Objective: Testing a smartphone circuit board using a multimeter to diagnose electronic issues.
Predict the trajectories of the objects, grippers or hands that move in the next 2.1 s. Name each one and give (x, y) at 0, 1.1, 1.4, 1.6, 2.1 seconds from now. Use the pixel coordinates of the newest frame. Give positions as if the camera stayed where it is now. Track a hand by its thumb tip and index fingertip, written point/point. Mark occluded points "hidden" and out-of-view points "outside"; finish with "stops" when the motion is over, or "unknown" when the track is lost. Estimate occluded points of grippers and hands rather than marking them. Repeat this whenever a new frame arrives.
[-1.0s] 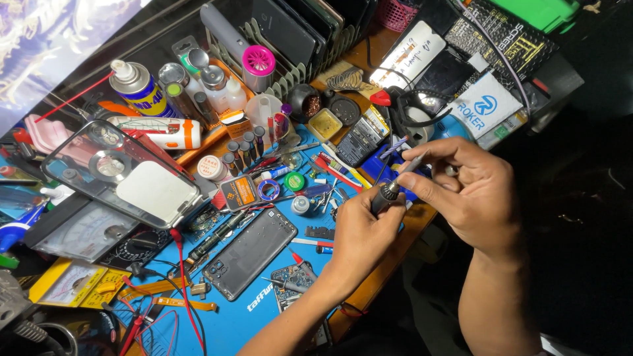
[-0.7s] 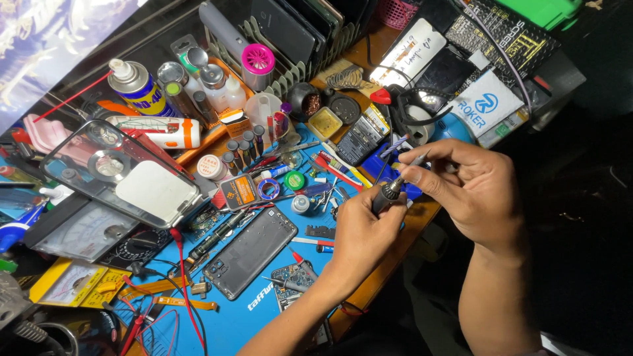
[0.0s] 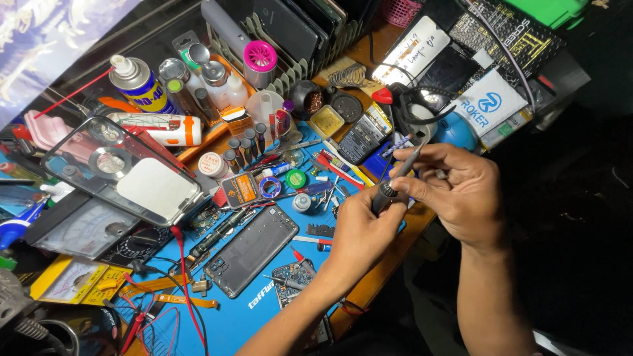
black-handled soldering iron: (387, 192) (395, 190) (391, 186) (396, 184) (403, 182)
small metal collar nut: (441, 174) (445, 176) (445, 165) (445, 157) (445, 137)
left hand: (401, 198)/(383, 220) (393, 180)/(404, 220) (388, 175)/(384, 217) (400, 181)/(394, 220) (400, 183)/(395, 220)
right hand: (396, 184)/(405, 157) (400, 197)/(414, 158) (463, 148)/(463, 133) (452, 155)/(461, 141) (448, 147)/(460, 118)

